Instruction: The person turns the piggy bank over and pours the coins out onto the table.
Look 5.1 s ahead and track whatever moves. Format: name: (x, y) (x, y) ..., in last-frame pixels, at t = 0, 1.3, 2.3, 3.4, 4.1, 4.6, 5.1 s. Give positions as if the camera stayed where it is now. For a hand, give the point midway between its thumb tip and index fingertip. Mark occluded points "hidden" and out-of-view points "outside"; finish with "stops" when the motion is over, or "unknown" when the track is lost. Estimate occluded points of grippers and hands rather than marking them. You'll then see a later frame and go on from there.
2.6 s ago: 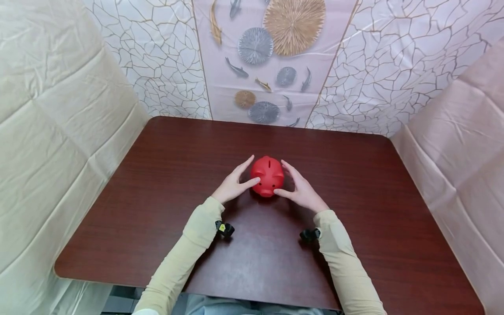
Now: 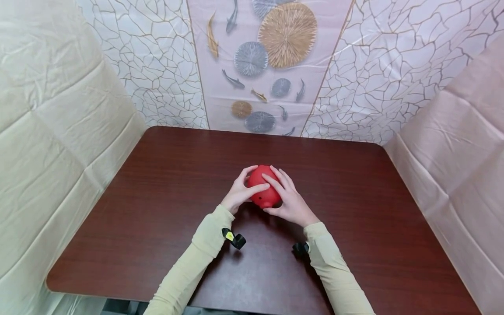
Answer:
red piggy bank: (264, 186) (268, 180) (267, 184) (272, 181) (272, 179) (270, 182) (267, 183)
round black stopper: hidden hidden (279, 176) (277, 172) (272, 169) (270, 173) (268, 174)
right hand: (269, 192) (280, 184) (276, 185) (282, 181) (285, 178) (281, 183) (286, 182)

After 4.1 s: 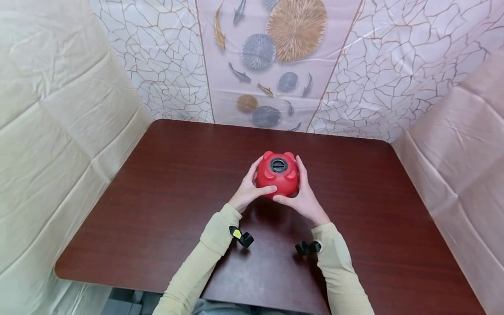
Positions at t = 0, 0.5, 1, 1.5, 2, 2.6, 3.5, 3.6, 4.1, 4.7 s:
red piggy bank: (277, 175) (275, 178) (272, 179) (275, 183) (275, 184) (274, 181) (280, 189) (280, 190) stops
round black stopper: (278, 165) (275, 169) (274, 170) (278, 174) (277, 175) (277, 172) (286, 178) (286, 181) stops
left hand: (275, 170) (276, 170) (275, 171) (281, 174) (282, 176) (282, 174) (286, 177) (285, 178) stops
right hand: (291, 174) (286, 179) (292, 178) (283, 177) (283, 175) (281, 172) (289, 179) (288, 180) (289, 188) (290, 186)

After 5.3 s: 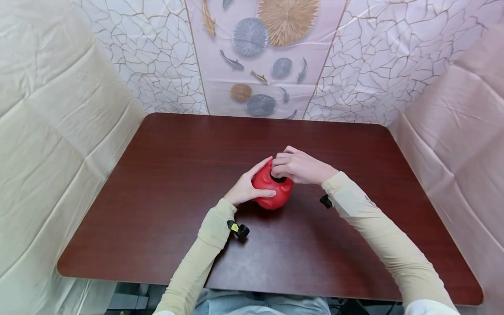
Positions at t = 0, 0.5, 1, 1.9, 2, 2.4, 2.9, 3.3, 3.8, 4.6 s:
red piggy bank: (272, 185) (273, 185) (269, 183) (264, 176) (265, 174) (262, 170) (258, 169) (259, 172) (260, 174) (266, 168)
round black stopper: (278, 176) (278, 176) (283, 167) (315, 147) (316, 148) (311, 161) (315, 175) (315, 184) stops
left hand: (278, 173) (278, 174) (274, 171) (269, 166) (269, 164) (266, 160) (262, 159) (263, 161) (264, 163) (269, 159)
right hand: (280, 177) (282, 175) (285, 167) (320, 144) (322, 145) (318, 158) (322, 172) (322, 182) (321, 182) (279, 165)

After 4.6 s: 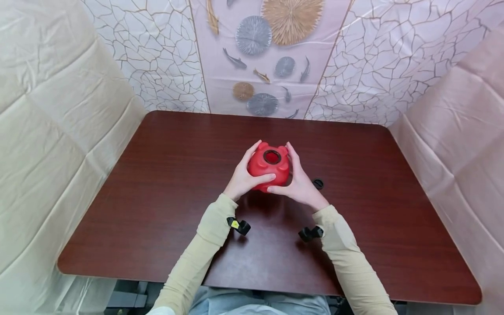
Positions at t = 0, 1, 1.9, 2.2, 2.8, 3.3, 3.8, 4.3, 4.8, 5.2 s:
red piggy bank: (269, 167) (272, 167) (266, 165) (262, 163) (259, 163) (260, 164) (263, 157) (261, 161) stops
left hand: (272, 158) (264, 163) (265, 161) (264, 158) (265, 157) (262, 157) (255, 158) (259, 156) (262, 156) (264, 158)
right hand: (282, 164) (282, 166) (286, 168) (279, 164) (267, 163) (266, 166) (273, 158) (273, 161) (280, 161) (272, 164)

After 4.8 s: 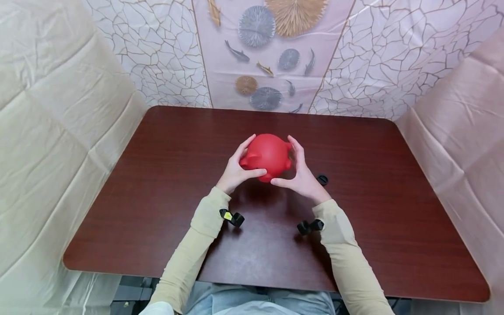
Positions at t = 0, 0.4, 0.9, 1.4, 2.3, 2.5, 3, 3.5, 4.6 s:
red piggy bank: (267, 157) (265, 159) (266, 165) (267, 162) (273, 159) (275, 159) (272, 162) (274, 163) (269, 170)
left hand: (265, 153) (268, 155) (275, 162) (267, 158) (269, 161) (271, 161) (270, 160) (270, 157) (270, 165)
right hand: (284, 158) (276, 160) (271, 166) (274, 164) (283, 161) (285, 160) (285, 158) (284, 157) (280, 167)

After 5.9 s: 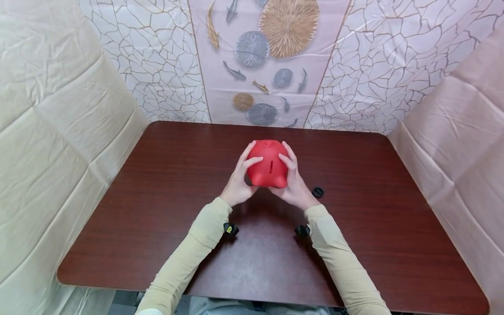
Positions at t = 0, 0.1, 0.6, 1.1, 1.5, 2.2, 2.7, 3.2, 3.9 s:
red piggy bank: (268, 164) (267, 165) (268, 170) (267, 176) (267, 180) (267, 190) (265, 182) (267, 177) (268, 171)

